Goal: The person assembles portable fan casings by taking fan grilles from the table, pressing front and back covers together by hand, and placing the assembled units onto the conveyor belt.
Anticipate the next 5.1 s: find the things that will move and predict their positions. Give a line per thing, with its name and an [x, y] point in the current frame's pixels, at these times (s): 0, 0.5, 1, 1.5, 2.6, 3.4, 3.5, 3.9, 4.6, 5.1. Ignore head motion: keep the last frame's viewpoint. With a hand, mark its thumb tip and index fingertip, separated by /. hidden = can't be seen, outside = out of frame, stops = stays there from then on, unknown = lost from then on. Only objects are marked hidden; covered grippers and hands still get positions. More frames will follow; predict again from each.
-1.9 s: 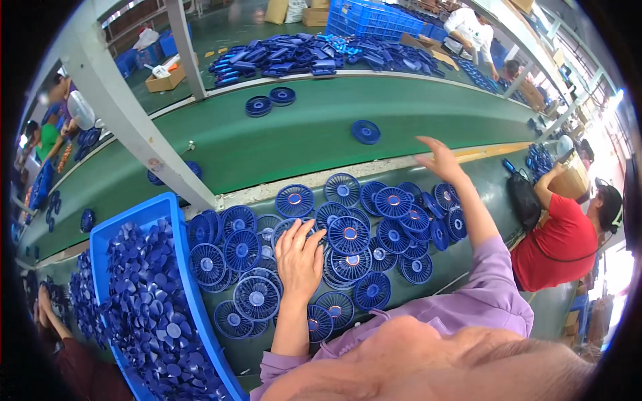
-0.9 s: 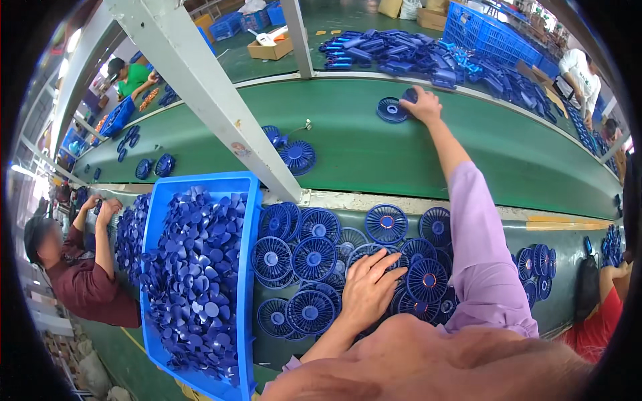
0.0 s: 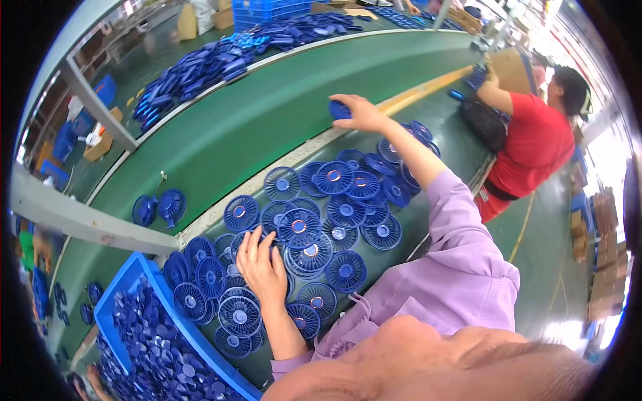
blue fan housing with blades: [172, 205] [172, 205] [172, 205] [200, 178] [284, 202] [329, 107] [345, 99] stops
blue fan housing with blades: [145, 210] [145, 210] [145, 210] [145, 210] [145, 210] [189, 171] [192, 169] [204, 177] [294, 186] [298, 213]
stack of blue fan grilles: [340, 110] [366, 146] [374, 145] hidden hidden hidden hidden hidden hidden hidden
round blue fan grille: hidden hidden [365, 129] [345, 161] [270, 199] [328, 104] [346, 96] stops
round blue fan grille: hidden hidden hidden hidden hidden hidden hidden [375, 145] [379, 179] [367, 202]
left hand: [275, 249]/[272, 236] [273, 248]/[268, 235] [225, 218]/[204, 200] [209, 179]/[180, 170] [295, 208]/[283, 184] [197, 164]/[178, 156] [194, 163]/[178, 152] [199, 162]/[197, 159] [260, 185]/[281, 162] [264, 203]/[279, 183]
right hand: [337, 125]/[332, 97] [361, 161]/[357, 134] [372, 130]/[366, 124] [360, 155]/[347, 139] [313, 216]/[291, 171] [345, 122]/[348, 94] [362, 145]/[357, 114] [370, 156]/[365, 143] [317, 189]/[308, 164] [306, 213]/[289, 189]

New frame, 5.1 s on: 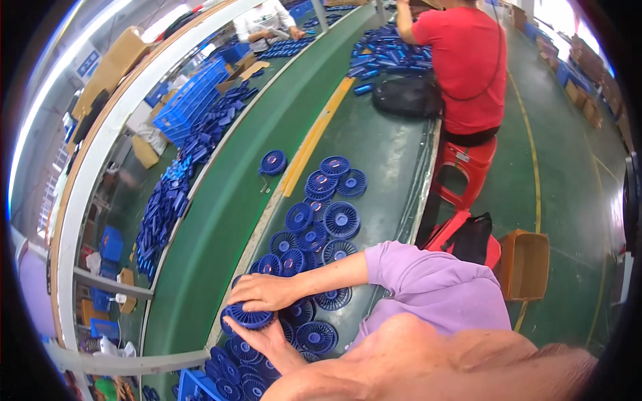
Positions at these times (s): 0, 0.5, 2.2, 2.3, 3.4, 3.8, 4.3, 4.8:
blue fan housing with blades: [248, 315] [244, 318] [207, 275] stops
blue fan housing with blades: hidden hidden [179, 355] [179, 355] [205, 309] [218, 290] [255, 332] [234, 328]
round blue fan grille: [250, 312] [244, 312] [207, 274] stops
round blue fan grille: hidden hidden hidden hidden [329, 168] [270, 228] [260, 307] [238, 313]
left hand: [223, 318]/[231, 295] [220, 327]/[224, 304] [243, 305]/[228, 298] [236, 308]/[221, 302] [199, 306]/[196, 311] [213, 275]/[218, 270] [248, 299]/[247, 289] [238, 306]/[232, 300]
right hand: [249, 314]/[231, 303] [268, 329]/[226, 305] [284, 191]/[270, 173] [290, 186]/[278, 167] [332, 166]/[327, 155] [281, 237]/[254, 213] [279, 317]/[245, 286] [250, 307]/[228, 291]

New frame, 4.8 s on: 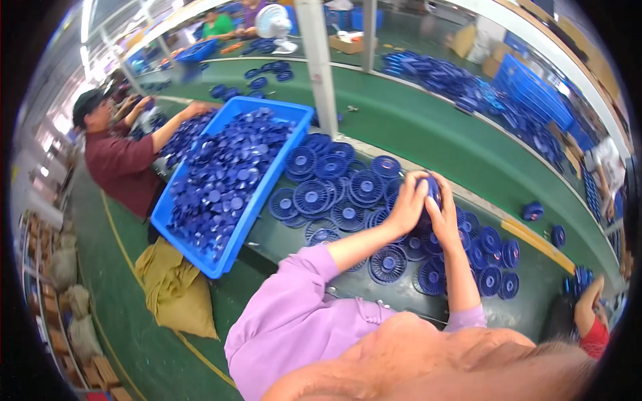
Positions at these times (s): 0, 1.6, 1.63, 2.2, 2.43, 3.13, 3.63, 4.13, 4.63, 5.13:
blue fan housing with blades: [429, 191] [520, 189] stops
blue fan housing with blades: hidden [421, 165] [425, 174] [421, 211] [421, 204] [408, 179] hidden hidden hidden hidden
round blue fan grille: [433, 191] [522, 188] stops
round blue fan grille: hidden [487, 210] [482, 207] [424, 212] [426, 206] [412, 181] hidden hidden hidden hidden
round blue fan grille: hidden hidden hidden hidden hidden hidden [493, 257] [492, 225] [475, 226] [478, 225]
left hand: [425, 186]/[427, 177] [411, 141]/[422, 147] [417, 150]/[429, 157] [411, 188]/[428, 191] [411, 190]/[415, 181] [404, 173]/[411, 173] [405, 234]/[413, 219] [406, 233]/[415, 212] [410, 233]/[420, 210] [395, 201]/[400, 180]
right hand: [428, 199]/[437, 174] [485, 215]/[492, 213] [477, 212]/[486, 210] [412, 226]/[424, 203] [409, 219]/[432, 187] [411, 182]/[415, 167] [492, 224]/[513, 214] [481, 227]/[496, 214] [467, 227]/[483, 215] [468, 227]/[483, 213]

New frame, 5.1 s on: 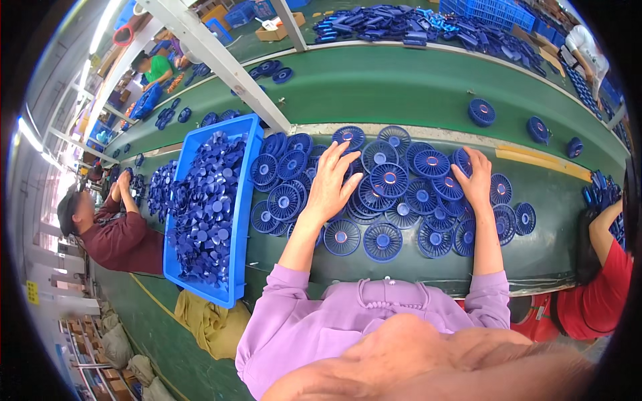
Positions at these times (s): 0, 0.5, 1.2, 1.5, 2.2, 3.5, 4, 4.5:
blue fan housing with blades: hidden hidden [271, 118] [271, 118] [271, 118] [271, 118] [334, 112] [390, 143]
round blue fan grille: [464, 162] [461, 164] [467, 160] [469, 160] [471, 162] [467, 165] [460, 166] [430, 151]
left hand: [360, 177]/[357, 154] [369, 148]/[358, 122] [391, 189]/[391, 155] [394, 190]/[392, 160] [395, 191]/[392, 160] [350, 126]/[352, 106] [337, 104]/[333, 99] [379, 124]/[390, 129]
right hand: [455, 168]/[466, 148] [454, 171]/[465, 150] [460, 165]/[466, 146] [462, 165]/[468, 145] [464, 167]/[469, 146] [458, 171]/[469, 149] [453, 173]/[464, 151] [414, 173]/[421, 130]

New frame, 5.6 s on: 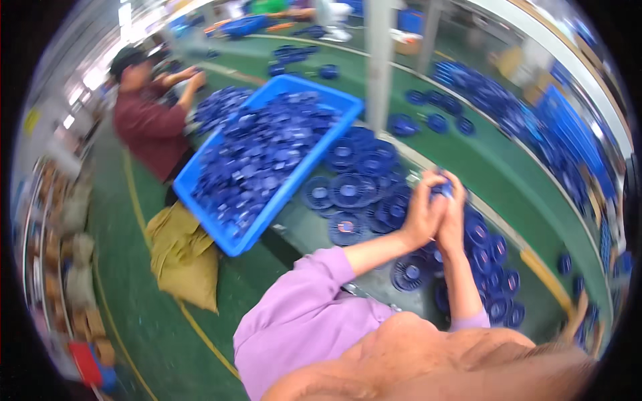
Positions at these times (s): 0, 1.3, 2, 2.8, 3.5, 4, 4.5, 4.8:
blue fan housing with blades: [439, 188] [453, 161] [555, 220] stops
blue fan housing with blades: [403, 125] [403, 125] [435, 147] [472, 160] [481, 155] [551, 199] stops
blue fan housing with blades: hidden [400, 123] [400, 123] [400, 123] [400, 123] [426, 141] [428, 148] [429, 149]
round blue fan grille: [444, 188] [455, 161] [556, 220] stops
round blue fan grille: [436, 123] [436, 123] [472, 142] [488, 156] [487, 156] [553, 198] stops
stack of blue fan grilles: [464, 126] [464, 126] [464, 126] [464, 126] [464, 126] [464, 126] [532, 150] [514, 138]
left hand: [443, 198]/[442, 181] [442, 168]/[440, 156] [433, 146]/[437, 138] [440, 135]/[457, 145] [448, 136]/[447, 133] [437, 152]/[430, 122] [438, 161]/[436, 134] [438, 163]/[437, 134]
right hand: [450, 195]/[447, 174] [452, 169]/[462, 156] [454, 156]/[464, 145] [458, 154]/[465, 137] [454, 154]/[459, 141] [511, 177]/[526, 169] [509, 152]/[522, 152] [496, 144]/[510, 141]

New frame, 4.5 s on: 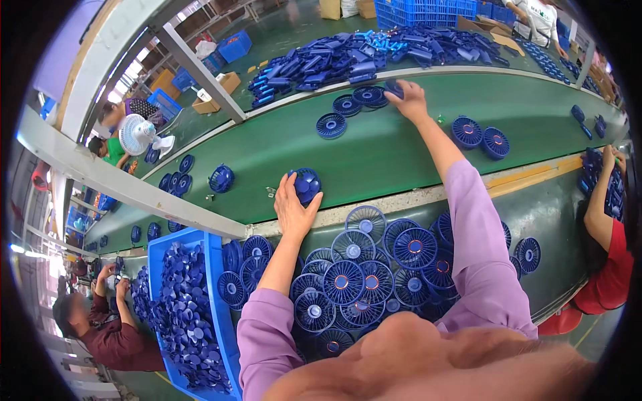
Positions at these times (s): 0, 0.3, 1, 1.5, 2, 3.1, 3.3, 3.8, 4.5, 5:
blue fan housing with blades: [304, 186] [305, 188] [311, 183] [307, 184] [309, 178] [353, 207] [351, 214] [386, 250] [355, 256] [378, 196]
stack of blue fan grilles: [394, 89] [369, 93] [363, 92] [362, 121] [488, 212] [488, 230] hidden hidden hidden hidden
round blue fan grille: hidden hidden hidden hidden hidden [493, 229] [493, 226] [406, 268] [373, 272] [386, 202]
left hand: [319, 196]/[293, 175] [320, 198]/[293, 175] [325, 197]/[296, 172] [320, 196]/[292, 171] [306, 182]/[290, 171] [324, 207]/[351, 191] [329, 217]/[353, 199] [369, 242]/[390, 228] [348, 283]/[356, 266] [382, 219]/[376, 199]
right hand: [382, 97]/[394, 83] [365, 103]/[375, 84] [357, 104]/[364, 81] [365, 137]/[360, 106] [485, 235]/[486, 192] [477, 245]/[481, 238] [478, 235]/[481, 229] [409, 261]/[416, 235] [368, 295]/[372, 248] [390, 198]/[382, 183]

